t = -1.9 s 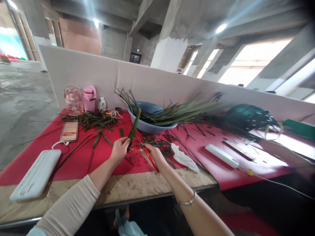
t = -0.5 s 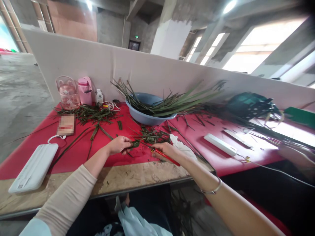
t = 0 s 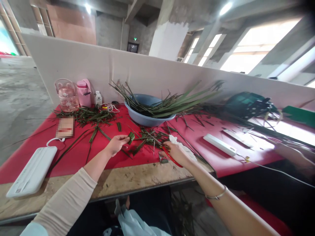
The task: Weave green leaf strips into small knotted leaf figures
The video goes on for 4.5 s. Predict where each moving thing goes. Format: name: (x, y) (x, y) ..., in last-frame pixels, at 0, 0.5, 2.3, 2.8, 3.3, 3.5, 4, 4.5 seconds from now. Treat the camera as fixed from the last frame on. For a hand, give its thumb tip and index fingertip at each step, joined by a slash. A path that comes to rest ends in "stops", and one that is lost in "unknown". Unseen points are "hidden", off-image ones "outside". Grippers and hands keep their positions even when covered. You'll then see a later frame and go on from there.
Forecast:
red-handled scissors: (165, 149) (153, 141) (139, 143) (136, 145) (140, 144) (143, 144) (166, 141) (172, 147)
short green leaf piece: (131, 137) (133, 136) (124, 131) (124, 132) (125, 134) (126, 135) (126, 135) (125, 127)
left hand: (131, 138)/(131, 139) (133, 137)/(130, 141) (125, 129)/(125, 131) (127, 130)/(126, 131) (128, 131)/(126, 134) (129, 133)/(127, 136) (129, 132)/(127, 133) (125, 131)/(121, 129)
right hand: (159, 151)/(162, 147) (146, 140)/(148, 135) (130, 143)/(133, 136) (127, 142)/(128, 139) (133, 144)/(134, 139) (138, 145)/(138, 142) (173, 148)/(169, 140) (127, 130)/(126, 127)

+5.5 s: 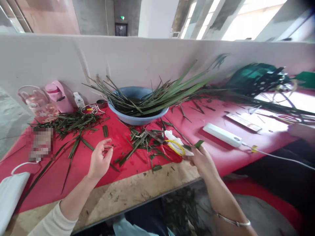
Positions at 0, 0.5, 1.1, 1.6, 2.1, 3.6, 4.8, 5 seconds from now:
short green leaf piece: (199, 144) (156, 151) (117, 148) (153, 146) (179, 127) (105, 131) (94, 141) (94, 139)
white cloth: (177, 144) (127, 153) (108, 162) (143, 161) (175, 150) (179, 149) stops
woven leaf figure with long strips: (77, 142) (77, 142) (77, 142) (77, 142) (77, 142) (102, 138) (99, 146) (100, 144)
left hand: (113, 148)/(111, 140) (117, 154)/(127, 142) (103, 159)/(107, 154) (110, 165)/(115, 171) (81, 152)/(83, 152) (96, 137)/(105, 139) (99, 144)/(101, 145) (98, 143)/(101, 145)
right hand: (191, 143)/(192, 144) (157, 149)/(155, 148) (112, 146)/(111, 145) (148, 146)/(145, 146) (175, 132)/(176, 131) (109, 131)/(109, 133) (99, 139)/(103, 143) (101, 137)/(103, 143)

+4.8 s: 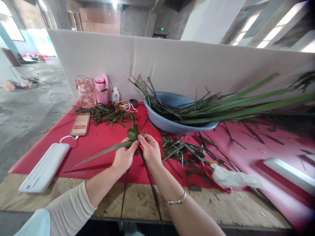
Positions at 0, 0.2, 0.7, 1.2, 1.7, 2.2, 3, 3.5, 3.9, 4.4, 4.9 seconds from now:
short green leaf piece: (133, 135) (133, 134) (136, 133) (133, 134) (133, 135) (125, 129) (133, 136) (132, 136) (129, 134) (132, 137) (127, 134)
woven leaf figure with long strips: (134, 142) (135, 141) (139, 139) (137, 140) (136, 141) (131, 136) (137, 141) (136, 140) (134, 137) (136, 140) (131, 139)
left hand: (138, 140)/(138, 142) (137, 139)/(138, 142) (141, 138)/(141, 142) (139, 138)/(138, 142) (139, 140)/(139, 143) (130, 132)/(131, 136) (138, 139)/(140, 147) (137, 139)/(137, 146) (133, 137)/(134, 144) (137, 140)/(137, 148) (130, 141)/(132, 144)
right hand: (139, 134)/(141, 140) (142, 134)/(140, 140) (143, 136)/(146, 139) (142, 134)/(140, 134) (140, 135)/(143, 139) (134, 142)/(133, 139) (153, 133)/(152, 123) (142, 135)/(140, 134) (145, 135)/(146, 128) (143, 134)/(143, 134) (132, 144)/(130, 134)

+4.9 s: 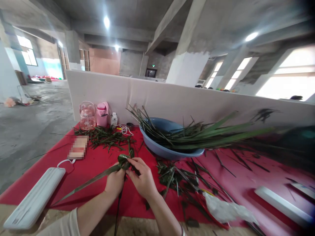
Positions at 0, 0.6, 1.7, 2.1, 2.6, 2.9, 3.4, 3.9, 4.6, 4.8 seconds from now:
short green leaf piece: (123, 159) (126, 160) (126, 160) (124, 160) (124, 160) (123, 160) (125, 159) (129, 163) (123, 159) (120, 158)
woven leaf figure with long strips: (127, 165) (131, 164) (132, 164) (126, 166) (125, 167) (125, 166) (132, 164) (134, 167) (127, 165) (124, 163)
left hand: (126, 166)/(128, 170) (129, 163)/(130, 170) (130, 164)/(129, 171) (128, 163)/(128, 170) (126, 165)/(126, 169) (126, 166)/(127, 167) (129, 163)/(129, 167) (132, 167)/(131, 175) (128, 162)/(128, 166) (124, 159)/(124, 162)
right hand: (128, 170)/(125, 159) (135, 160)/(134, 160) (139, 161)/(139, 155) (133, 168)/(127, 165) (129, 173)/(127, 166) (128, 169)/(127, 165) (137, 158)/(137, 159) (141, 158)/(141, 155) (127, 168)/(125, 165) (125, 171)/(123, 169)

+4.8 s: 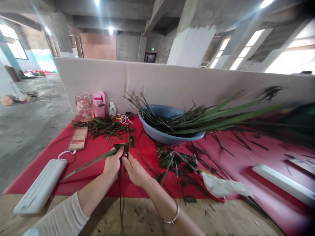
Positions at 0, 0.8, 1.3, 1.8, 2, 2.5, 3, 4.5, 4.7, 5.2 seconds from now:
short green leaf piece: (119, 146) (122, 146) (121, 146) (119, 145) (122, 145) (124, 144) (124, 145) (123, 146) (122, 146) (135, 150)
woven leaf figure with long strips: (124, 151) (127, 150) (126, 150) (124, 150) (127, 149) (128, 148) (129, 149) (128, 149) (127, 149) (132, 155)
left hand: (124, 147)/(124, 150) (126, 148)/(126, 151) (125, 147)/(124, 151) (124, 145)/(123, 150) (127, 147)/(127, 149) (128, 150)/(129, 150) (129, 151)/(129, 151) (128, 150)/(128, 159) (128, 151)/(127, 160) (130, 152)/(130, 146)
right hand: (124, 158)/(123, 157) (129, 156)/(126, 148) (128, 153)/(128, 151) (127, 156)/(124, 158) (130, 151)/(128, 155) (130, 150)/(129, 151) (131, 149)/(129, 151) (131, 152)/(128, 155) stops

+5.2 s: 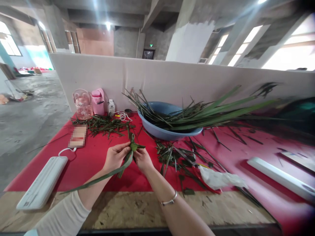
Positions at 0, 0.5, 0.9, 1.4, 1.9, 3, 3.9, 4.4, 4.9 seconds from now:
short green leaf piece: (135, 146) (131, 145) (132, 146) (133, 146) (130, 144) (130, 149) hidden hidden (139, 156)
left hand: (131, 148)/(130, 142) (130, 147)/(130, 147) (131, 148)/(130, 151) (133, 150)/(135, 147) (128, 145)/(130, 143) (132, 153)/(136, 149) (130, 147)/(131, 153) (132, 151)/(134, 147) (135, 153)/(134, 160)
right hand: (131, 148)/(129, 150) (127, 149)/(127, 154) (136, 148)/(136, 137) (133, 146)/(136, 142) (138, 147)/(134, 140) (130, 150)/(133, 149) (131, 149)/(134, 147) (134, 149)/(134, 147) (141, 144)/(138, 134)

